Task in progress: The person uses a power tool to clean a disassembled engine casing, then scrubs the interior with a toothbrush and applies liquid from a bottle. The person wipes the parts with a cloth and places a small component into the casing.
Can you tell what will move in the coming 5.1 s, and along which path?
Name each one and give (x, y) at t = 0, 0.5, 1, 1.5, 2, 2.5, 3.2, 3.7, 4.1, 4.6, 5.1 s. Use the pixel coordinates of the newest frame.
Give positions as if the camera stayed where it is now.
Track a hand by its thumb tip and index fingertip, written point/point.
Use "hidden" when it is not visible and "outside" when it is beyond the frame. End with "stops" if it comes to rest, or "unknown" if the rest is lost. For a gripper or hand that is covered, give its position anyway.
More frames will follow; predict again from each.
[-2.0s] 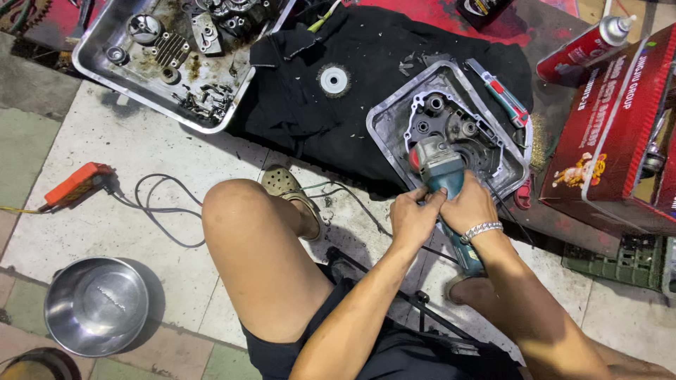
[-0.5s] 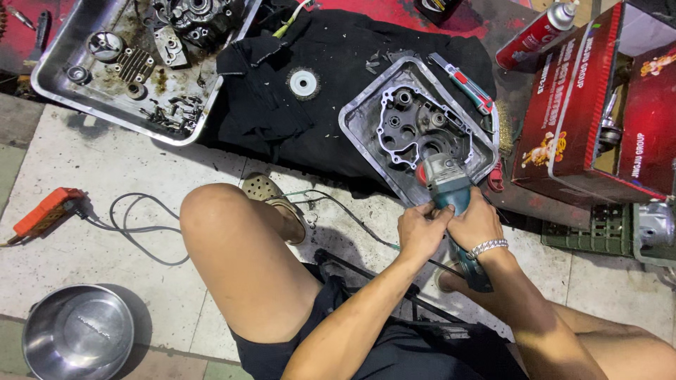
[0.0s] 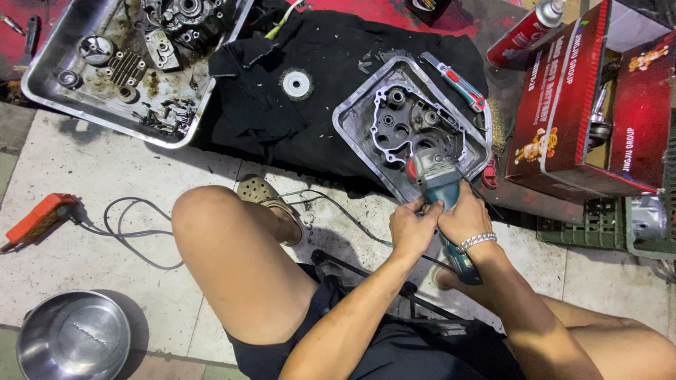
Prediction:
teal angle grinder: (444, 197) (467, 214) (456, 216) (462, 221) (461, 226) (486, 239) (491, 221) (95, 129) (180, 236) (183, 240) hidden
left hand: (440, 204)/(433, 202) (463, 222)/(455, 220) (454, 221)/(443, 224) (460, 226)/(448, 222) (461, 232)/(449, 228) (493, 283)/(472, 223) (485, 304)/(454, 245) (98, 248)/(17, 170) (209, 275)/(172, 268) (213, 264)/(204, 270) (264, 102)/(242, 65)
right hand: (440, 202)/(459, 184) (461, 222)/(480, 211) (452, 219)/(471, 207) (456, 227)/(475, 217) (456, 231)/(472, 224) (477, 232)/(484, 230) (514, 214)/(477, 197) (336, 154)/(321, 131) (367, 219)/(366, 204) (390, 285)/(391, 269) (493, 242)/(496, 212)

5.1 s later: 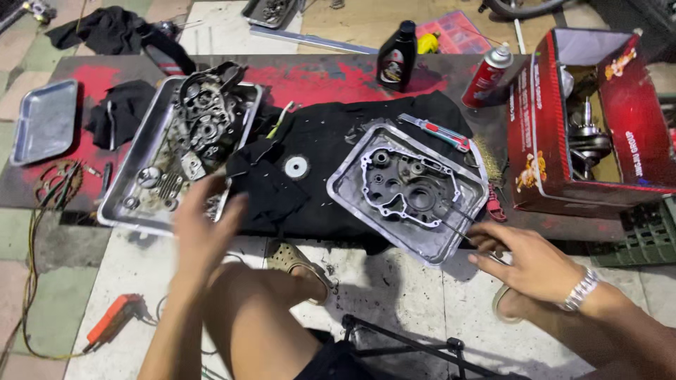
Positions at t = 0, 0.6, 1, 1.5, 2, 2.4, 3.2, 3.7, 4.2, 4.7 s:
black plastic bottle: (396, 59) (396, 59) (395, 66) (449, 140) (487, 201) (484, 185) (449, 181) (436, 164) (426, 163) (403, 152)
left hand: (242, 197)/(224, 177) (377, 52)/(358, 7) (392, 81)/(393, 46) (441, 142)/(433, 113) (355, 174)/(343, 146) (350, 171)/(339, 143) (348, 172)/(336, 145) stops
right hand: (467, 260)/(469, 230) (474, 229)/(464, 206) (462, 227)/(453, 207) (456, 180)/(468, 130) (488, 216)/(500, 185) (496, 197)/(501, 170) (466, 195)/(471, 176) (449, 180)/(460, 162) (442, 177)/(452, 158) (417, 168)/(424, 146)

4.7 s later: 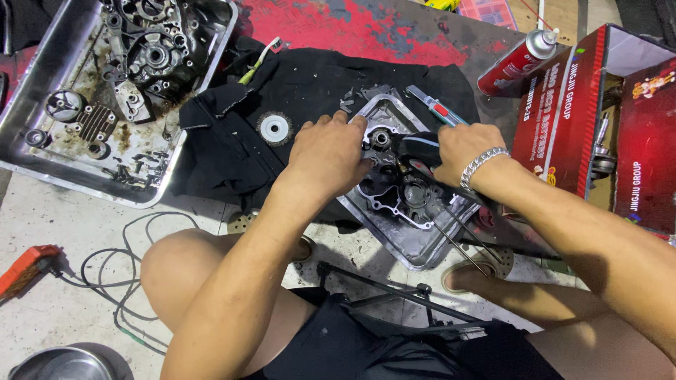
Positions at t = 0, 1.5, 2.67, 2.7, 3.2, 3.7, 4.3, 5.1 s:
black plastic bottle: (428, 149) (489, 215) (466, 167) (458, 158) (328, 87) (331, 95) stops
green and white toothbrush: (259, 61) (259, 61) (259, 61) (259, 61) (259, 61) (259, 61) (254, 43) (471, 223)
left hand: (365, 166)/(356, 132) (370, 175)/(362, 140) (354, 175)/(343, 142) (353, 175)/(341, 144) (365, 173)/(356, 170) (294, 115)/(293, 116) (255, 83)/(246, 74) (447, 254)/(444, 229)
right hand: (439, 170)/(451, 146) (507, 234)/(515, 210) (470, 190)/(476, 152) (463, 181)/(469, 143) (327, 109)/(351, 73) (360, 123)/(361, 125) (394, 243)/(393, 236) (457, 242)/(452, 217)

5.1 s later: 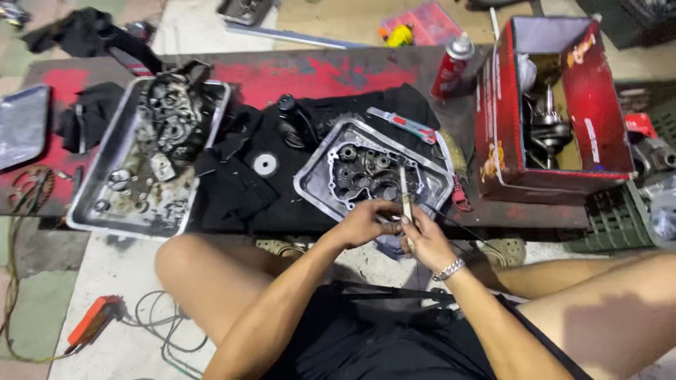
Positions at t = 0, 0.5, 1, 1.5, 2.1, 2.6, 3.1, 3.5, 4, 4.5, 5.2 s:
green and white toothbrush: (406, 201) (413, 230) (411, 231) (408, 229) (407, 230) (401, 225) (408, 223) (398, 212) (395, 208) (400, 219) (397, 208)
left hand: (396, 232)/(395, 214) (356, 221)/(320, 179) (360, 229)/(326, 180) stops
right hand: (407, 222)/(404, 204) (422, 250)/(418, 228) (430, 256)/(417, 237) (426, 256)/(413, 236) (426, 255)/(411, 236) (421, 253)/(409, 234) (424, 254)/(412, 233) (411, 242)/(403, 223) (408, 240)/(401, 218) (411, 248)/(404, 225) (411, 234)/(399, 215)

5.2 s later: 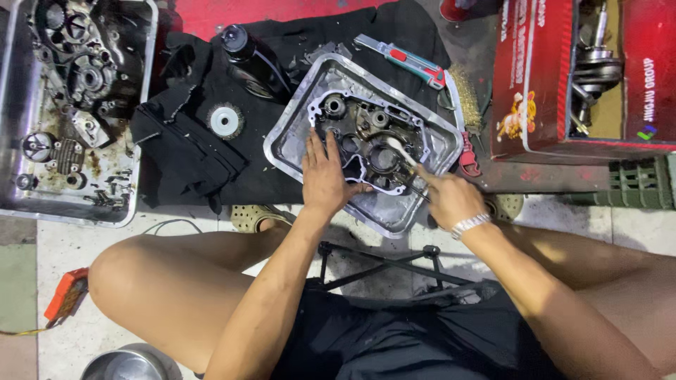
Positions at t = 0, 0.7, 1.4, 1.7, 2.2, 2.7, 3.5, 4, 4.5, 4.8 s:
green and white toothbrush: (414, 164) (414, 162) (404, 159) (401, 160) (404, 162) (397, 169) (387, 159) (393, 165) (388, 180) (388, 183)
right hand: (431, 190)/(415, 166) (439, 195)/(419, 166) (419, 192)/(409, 165) (422, 194)/(408, 167) (426, 195)/(407, 168) (422, 194)/(403, 170) (409, 181)/(391, 162) (417, 184)/(396, 169) (407, 207)/(390, 180) (408, 211)/(391, 185)

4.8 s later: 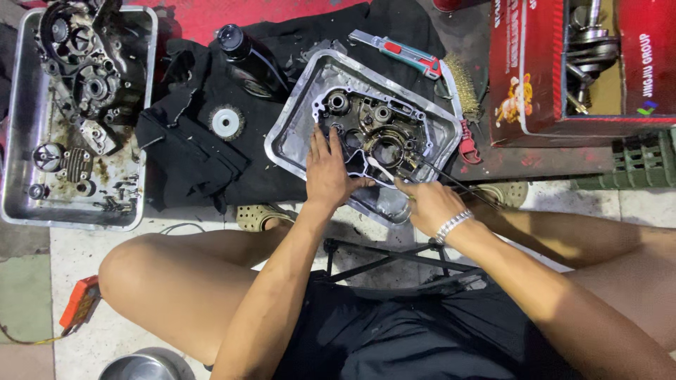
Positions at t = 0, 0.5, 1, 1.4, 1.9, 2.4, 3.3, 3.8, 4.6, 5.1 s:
green and white toothbrush: (393, 178) (403, 151) (403, 173) (417, 172) (434, 190) (438, 166) (437, 192) (413, 179) (415, 181) (405, 179)
right hand: (414, 205)/(396, 180) (424, 174)/(405, 155) (429, 194)/(408, 175) (442, 197)/(422, 173) (450, 216)/(436, 191) (461, 202)/(447, 171) (450, 216)/(435, 191) (443, 196)/(421, 178) (441, 190)/(417, 179) (432, 198)/(413, 179)

